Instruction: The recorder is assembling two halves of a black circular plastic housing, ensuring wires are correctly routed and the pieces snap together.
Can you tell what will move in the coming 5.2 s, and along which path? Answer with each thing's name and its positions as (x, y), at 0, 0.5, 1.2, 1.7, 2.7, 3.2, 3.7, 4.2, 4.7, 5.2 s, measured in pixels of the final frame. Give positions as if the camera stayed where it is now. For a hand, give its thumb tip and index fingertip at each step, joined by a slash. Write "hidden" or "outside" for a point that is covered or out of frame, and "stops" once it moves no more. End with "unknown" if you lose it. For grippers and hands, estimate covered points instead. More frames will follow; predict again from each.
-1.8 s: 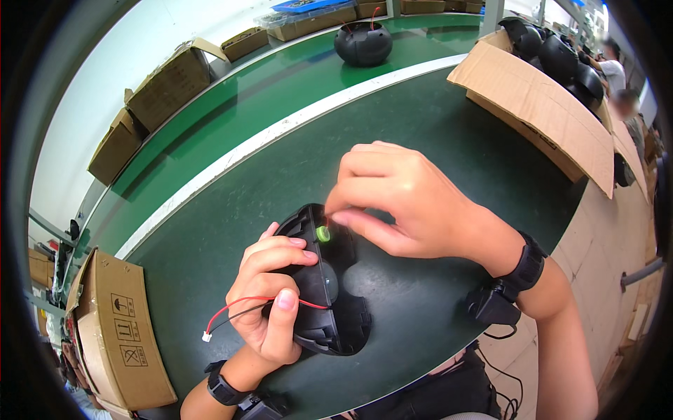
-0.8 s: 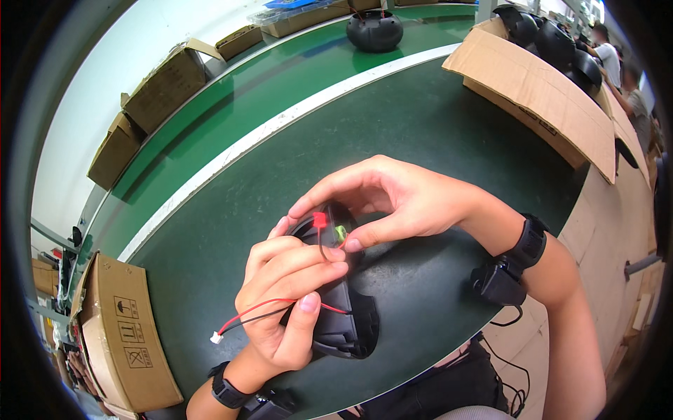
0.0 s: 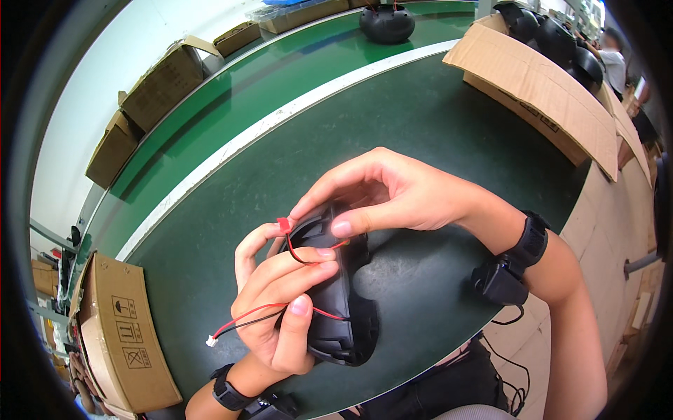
black housing half with wires: (332, 294) (334, 294) (333, 288) (331, 289) (333, 281) (330, 288) (335, 285) (311, 264) (286, 261) (284, 262)
plain black housing half: (556, 43) (556, 43) (556, 43) (548, 46) (432, 264) (396, 238) (437, 242) (366, 256) (333, 244) (328, 245)
left hand: (306, 299)/(329, 264) (305, 299)/(328, 264) (303, 302)/(317, 272) (300, 301)/(321, 266) (313, 286)/(334, 255) (309, 294)/(334, 259) (315, 292)/(338, 257) (291, 263)/(308, 240) (268, 262)/(287, 238) (272, 264)/(290, 245)
right hand: (336, 243)/(295, 219) (345, 243)/(299, 209) (589, 24)/(572, 5) (560, 52)/(553, 21) (462, 185)/(420, 201) (445, 165)/(427, 130) (446, 308)/(459, 218) (391, 313)/(350, 213) (370, 308)/(302, 177) (373, 309)/(300, 177)

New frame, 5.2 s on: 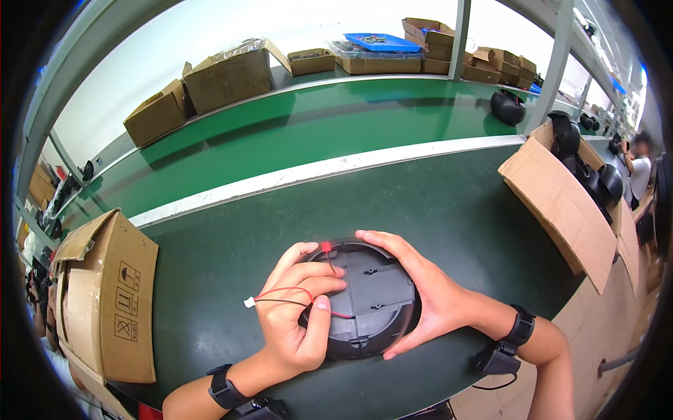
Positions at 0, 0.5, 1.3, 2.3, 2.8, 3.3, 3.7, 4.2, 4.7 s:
black housing half with wires: (334, 299) (331, 299) (333, 306) (338, 308) (351, 261) (357, 263) (362, 268) (350, 264) (363, 260)
plain black housing half: (382, 297) (388, 294) (389, 303) (396, 311) (392, 287) (397, 289) (401, 309) (395, 293) (396, 281)
left hand: (325, 298)/(342, 286) (358, 323)/(318, 242) (384, 356)/(334, 237) (366, 351)/(319, 241) (396, 345)/(313, 232) (397, 337)/(318, 235) (399, 344)/(321, 262) (393, 339)/(319, 238) (395, 326)/(328, 232)
right hand: (387, 354)/(368, 234) (408, 249)/(371, 230) (400, 272)/(370, 243) (401, 242)/(352, 244) (423, 217)/(380, 208) (432, 224)/(390, 210) (457, 255)/(407, 212) (425, 227)/(386, 211) (427, 211)/(382, 208)

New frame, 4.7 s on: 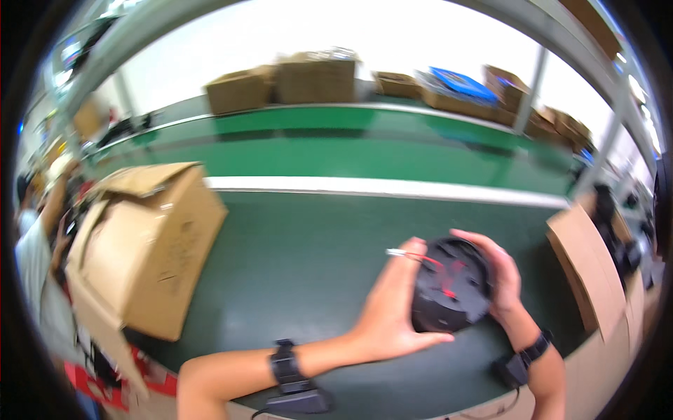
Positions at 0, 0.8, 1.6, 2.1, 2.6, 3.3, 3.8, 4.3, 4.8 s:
black housing half with wires: (436, 273) (443, 266) (455, 268) (449, 264) (384, 282) (371, 240) (372, 235) (444, 281) (435, 285)
plain black housing half: (466, 294) (487, 282) (499, 282) (487, 278) (418, 252) (405, 228) (406, 228) (453, 320) (459, 317)
left hand: (447, 337)/(419, 242) (458, 325)/(428, 238) (460, 323)/(434, 240) (458, 301)/(425, 241) (326, 277)/(358, 254) (320, 243)/(343, 230) (318, 245)/(342, 232) (429, 351)/(415, 250) (441, 346)/(430, 255)
right hand: (497, 243)/(458, 234) (506, 226)/(472, 227) (492, 226)/(460, 225) (522, 252)/(479, 247) (452, 293)/(417, 261) (435, 287)/(407, 253) (425, 292)/(405, 260) (484, 345)/(452, 241) (480, 349)/(457, 250)

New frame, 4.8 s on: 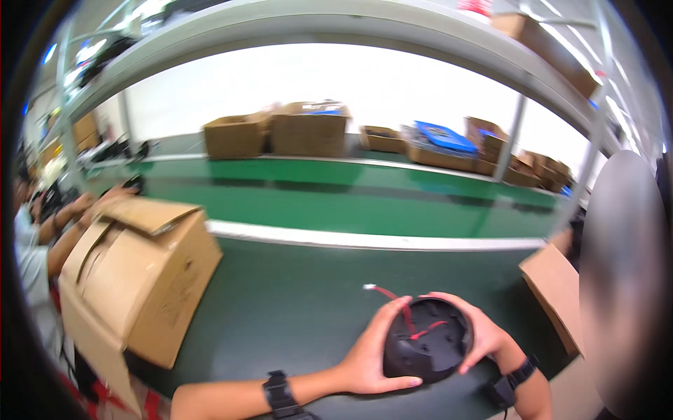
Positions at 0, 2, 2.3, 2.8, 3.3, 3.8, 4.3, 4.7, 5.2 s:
black housing half with wires: (415, 325) (413, 318) (411, 322) (417, 327) (413, 309) (415, 312) (419, 313) stops
plain black housing half: (439, 353) (420, 353) (407, 366) (416, 370) (408, 351) (410, 355) (412, 355) stops
left hand: (422, 378)/(410, 299) (383, 319)/(395, 291) (371, 356)/(390, 297) (364, 393)/(394, 321) (377, 342)/(382, 282) (389, 358)/(397, 290) (392, 356)/(394, 288) (397, 360)/(401, 296) (395, 355)/(397, 290)
right hand: (460, 380)/(436, 295) (423, 384)/(443, 295) (413, 385)/(447, 303) (417, 366)/(458, 326) (434, 358)/(449, 291) (445, 347)/(446, 341) (443, 339)/(448, 332) (436, 342)/(440, 337) (454, 336)/(449, 331)

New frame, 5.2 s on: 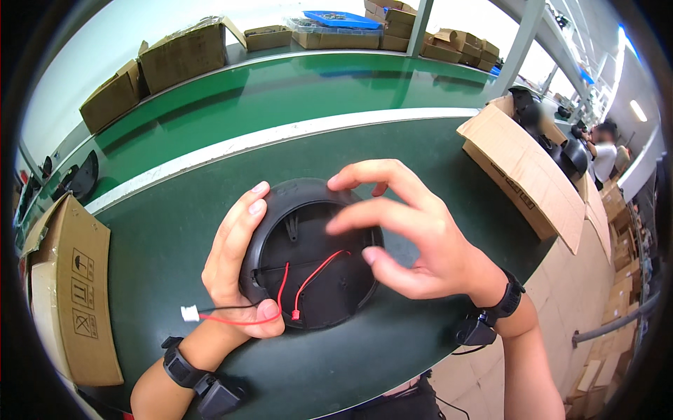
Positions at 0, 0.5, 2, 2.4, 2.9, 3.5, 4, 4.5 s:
black housing half with wires: (307, 226) (314, 227) (311, 225) (312, 225) (309, 226) (306, 226) (305, 221) (305, 205)
plain black housing half: (318, 291) (321, 291) (324, 285) (325, 286) (323, 286) (320, 286) (316, 281) (310, 267)
left hand: (287, 296)/(259, 199) (299, 298)/(268, 200) (295, 290)/(271, 197) (297, 290)/(272, 194) (292, 289)/(270, 195) (298, 287)/(270, 195) (269, 284)/(253, 193) (253, 257)/(255, 184)
right hand: (373, 246)/(359, 241) (370, 271)/(369, 264) (378, 239)/(383, 227) (375, 248)/(373, 232) (363, 244)/(366, 234) (364, 237)/(367, 227) (391, 225)/(380, 173) (345, 311)/(332, 163)

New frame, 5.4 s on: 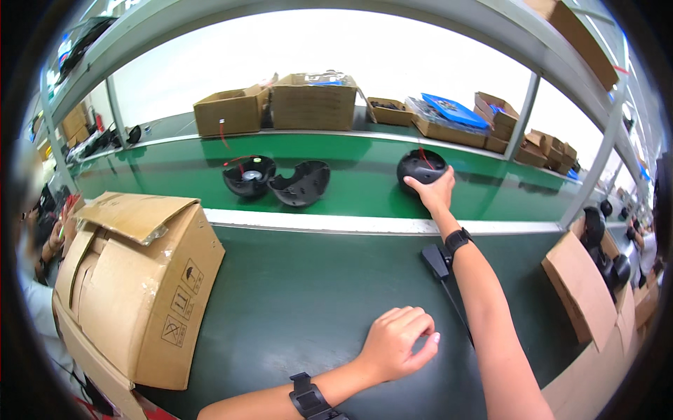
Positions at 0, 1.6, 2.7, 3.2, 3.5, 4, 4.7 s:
black housing half with wires: (421, 164) (475, 168) stops
plain black housing half: (422, 178) (477, 187) stops
black housing half with wires: (248, 176) (358, 219) (419, 306) (423, 304) (423, 304) (424, 322) (419, 333)
plain black housing half: (301, 185) (301, 185) (361, 188) (461, 217) (468, 247) (483, 251) (483, 251)
left hand: (431, 332)/(426, 333) (370, 281)/(359, 260) (425, 303)/(398, 255) (424, 298)/(408, 256) (423, 298)/(407, 254) (421, 332)/(419, 275) (419, 346)/(415, 277)
right hand: (407, 179)/(452, 166) (394, 256)/(411, 245) (368, 218)/(359, 212) (473, 245)/(469, 242) (484, 282)/(483, 279) (460, 319)/(455, 302) (455, 336)/(462, 333)

